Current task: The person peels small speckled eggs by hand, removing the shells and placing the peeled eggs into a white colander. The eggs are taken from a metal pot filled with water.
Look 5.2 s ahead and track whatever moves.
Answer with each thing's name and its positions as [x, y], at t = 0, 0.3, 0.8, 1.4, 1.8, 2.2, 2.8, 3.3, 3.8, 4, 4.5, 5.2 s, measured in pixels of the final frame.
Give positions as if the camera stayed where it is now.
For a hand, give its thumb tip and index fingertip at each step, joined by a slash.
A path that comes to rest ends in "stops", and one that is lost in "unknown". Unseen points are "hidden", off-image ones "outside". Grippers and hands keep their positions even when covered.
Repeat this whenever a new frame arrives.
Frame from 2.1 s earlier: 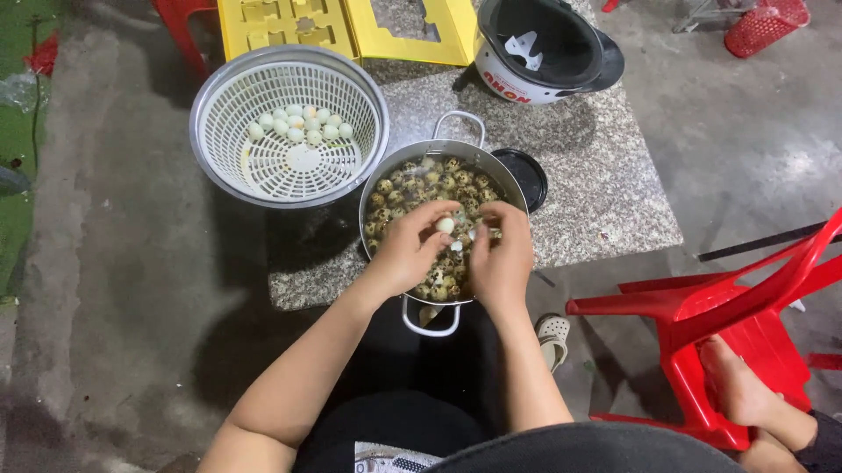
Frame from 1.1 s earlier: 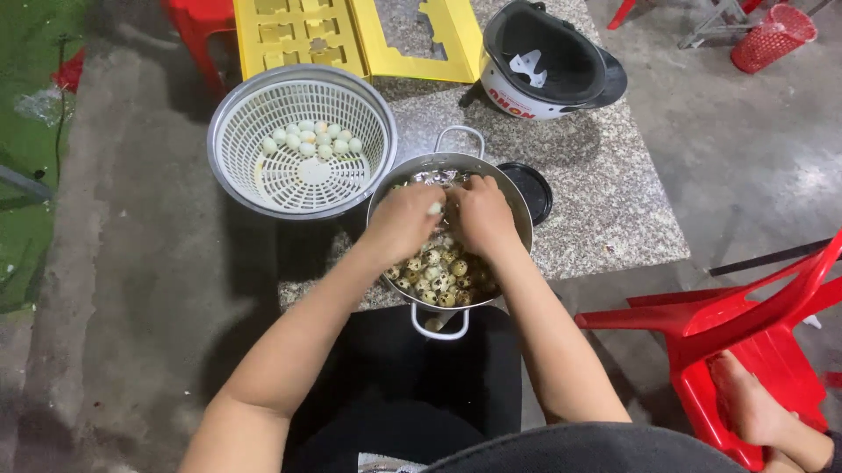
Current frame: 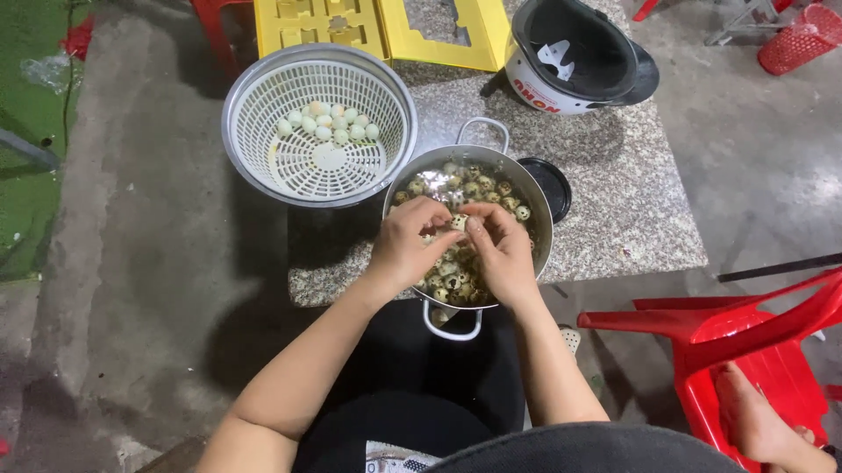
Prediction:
small quail egg: [459, 222] [459, 233] [465, 235] [472, 237] [460, 236] [464, 236] [467, 239] [468, 240] [464, 242] stops
left hand: [455, 234]/[449, 219] [461, 247]/[452, 230] [450, 223]/[450, 226] [468, 243]/[480, 225] [465, 243]/[469, 227] [466, 243]/[474, 227] [464, 247]/[474, 228] [468, 248]/[477, 229] [463, 250]/[476, 232] [462, 251]/[478, 234] [462, 251]/[475, 231] [460, 253]/[466, 237]
right hand: [472, 217]/[460, 204] [471, 229]/[464, 226] [420, 287]/[425, 284] [493, 229]/[475, 244] [476, 241]/[471, 233] [494, 232]/[490, 236] [493, 233]/[485, 238] [487, 239]/[483, 239] [481, 244]/[478, 241] [477, 244]/[474, 241] stops

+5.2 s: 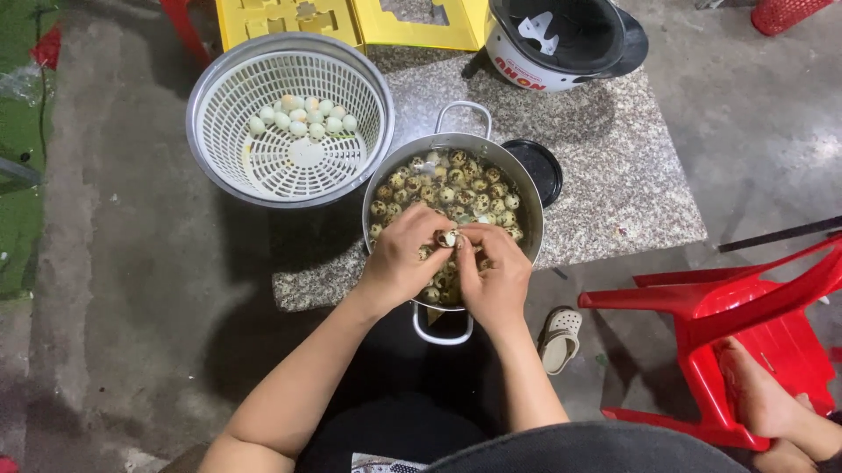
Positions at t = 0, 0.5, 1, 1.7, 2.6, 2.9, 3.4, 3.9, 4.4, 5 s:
left hand: [448, 245]/[452, 229] [447, 249]/[462, 227] [455, 250]/[448, 228] [452, 248]/[451, 225] [455, 251]/[449, 230] [459, 250]/[450, 230] [454, 252]/[457, 226] [457, 251]/[465, 224] stops
right hand: [463, 236]/[458, 238] [463, 235]/[462, 236] [478, 231]/[469, 242] [470, 233]/[465, 237] [461, 238]/[459, 234] [471, 233]/[464, 235] [474, 235]/[462, 233] [468, 237]/[464, 234] [479, 231]/[471, 232] [488, 230]/[477, 236]

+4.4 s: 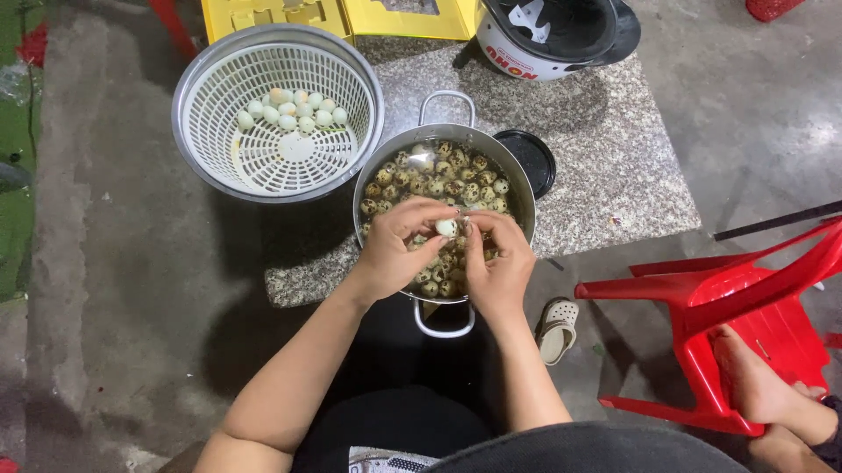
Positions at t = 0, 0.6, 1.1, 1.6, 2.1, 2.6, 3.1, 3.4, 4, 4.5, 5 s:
small quail egg: [446, 227] [450, 231] [447, 230] [446, 230] [445, 233] [449, 227] [452, 228] [446, 231] [422, 212] [433, 211] [288, 135]
left hand: [448, 238]/[458, 211] [453, 241]/[460, 216] [452, 242]/[464, 210] [451, 243]/[453, 212] [452, 244]/[444, 225] [453, 239]/[456, 211] [452, 236]/[458, 212] [450, 244]/[459, 217] [426, 239]/[438, 225] [432, 220]/[455, 176] [377, 182]/[388, 160]
right hand: [472, 222]/[464, 223] [481, 221]/[469, 228] [459, 228]/[457, 228] [483, 218]/[471, 238] [464, 226]/[457, 231] [469, 225]/[463, 225] [489, 221]/[480, 225] [460, 228]/[460, 228] [449, 234]/[464, 202] [464, 236]/[471, 221] [467, 228]/[468, 202]

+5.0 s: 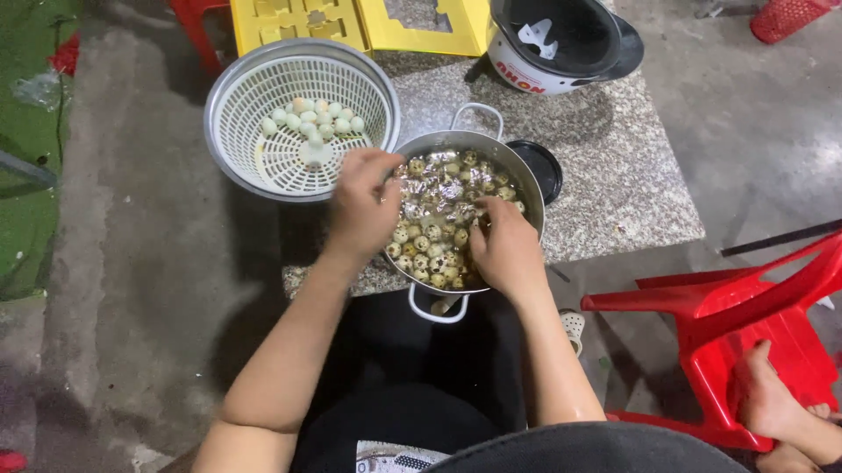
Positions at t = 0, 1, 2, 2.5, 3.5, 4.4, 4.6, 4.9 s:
left hand: [394, 182]/[405, 162] [436, 216]/[449, 212] [431, 211]/[439, 207] [452, 235]/[461, 214] stops
right hand: [476, 229]/[478, 205] [447, 256]/[453, 237] [426, 279]/[423, 264] [473, 216]/[463, 211] [465, 231]/[464, 227] [482, 223]/[473, 225] [471, 226]/[465, 224] [472, 228]/[468, 223]

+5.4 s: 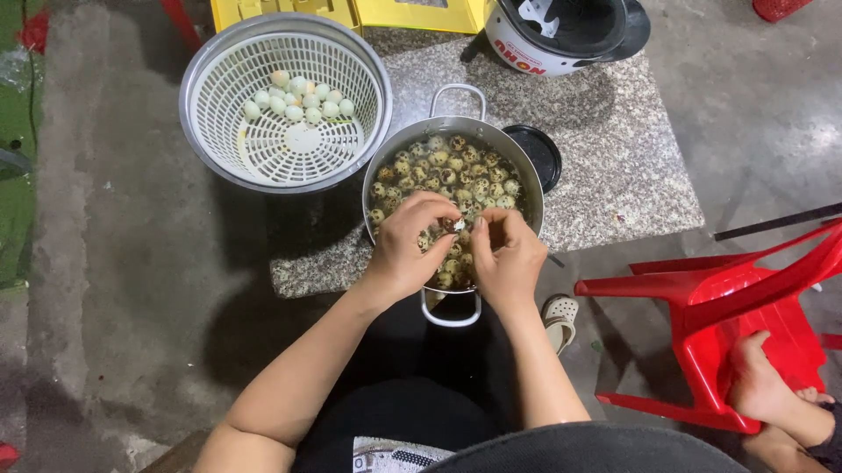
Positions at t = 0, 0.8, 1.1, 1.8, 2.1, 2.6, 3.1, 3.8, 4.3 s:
right hand: [485, 219]/[482, 222] [470, 223]/[462, 224] [463, 225]/[457, 224] [470, 225]/[462, 224] [462, 227]/[459, 226] [468, 225]/[462, 224] [474, 225]/[466, 225] [476, 223]/[467, 223] [461, 228]/[460, 223]

